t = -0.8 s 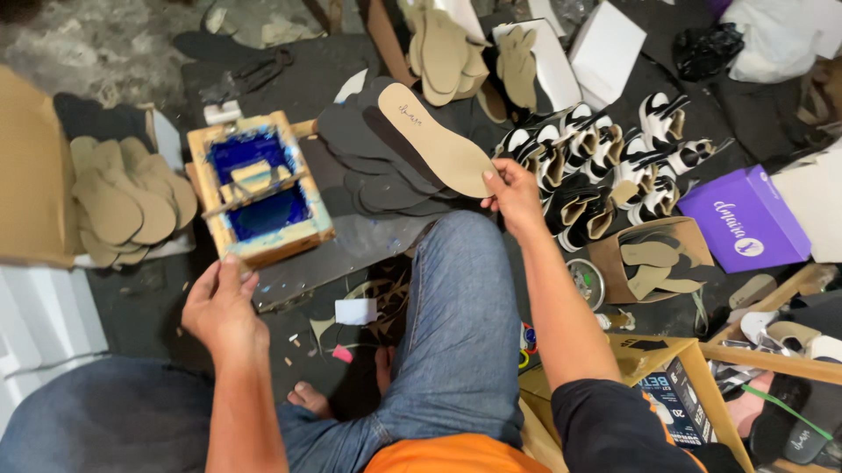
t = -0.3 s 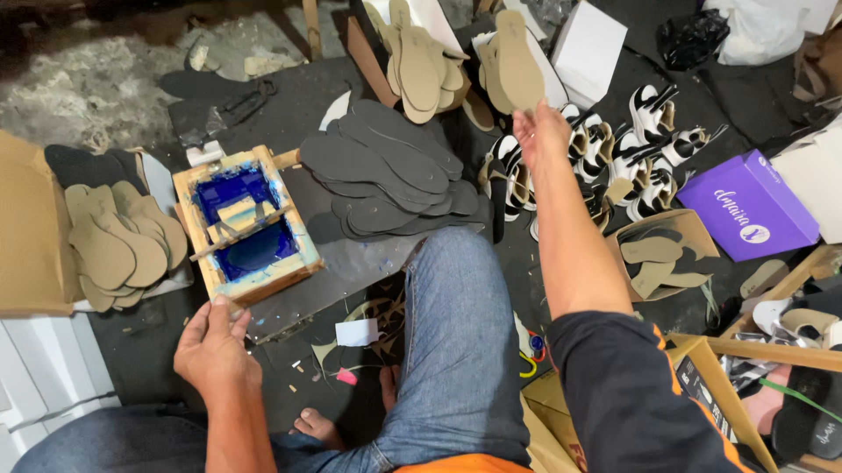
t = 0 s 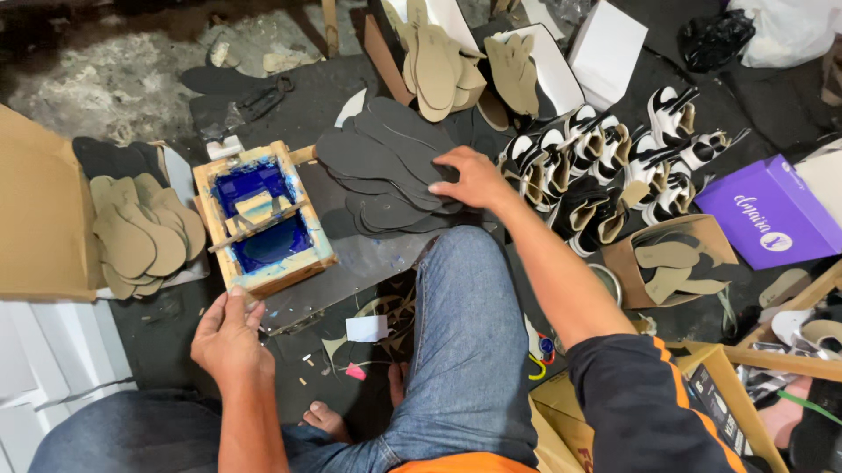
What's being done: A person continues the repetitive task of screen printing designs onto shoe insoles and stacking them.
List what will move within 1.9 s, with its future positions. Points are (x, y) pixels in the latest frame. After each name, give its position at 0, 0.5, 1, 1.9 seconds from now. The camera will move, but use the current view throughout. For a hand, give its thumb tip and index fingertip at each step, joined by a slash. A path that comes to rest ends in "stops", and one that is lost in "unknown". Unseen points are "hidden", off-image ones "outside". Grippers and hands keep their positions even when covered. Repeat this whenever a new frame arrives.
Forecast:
plain tan insole with black backing: (417, 137) (412, 139) (416, 161) (410, 181)
right hand: (431, 189)/(435, 161) (445, 154)/(448, 134) (448, 175)/(430, 161) (428, 139)/(424, 126)

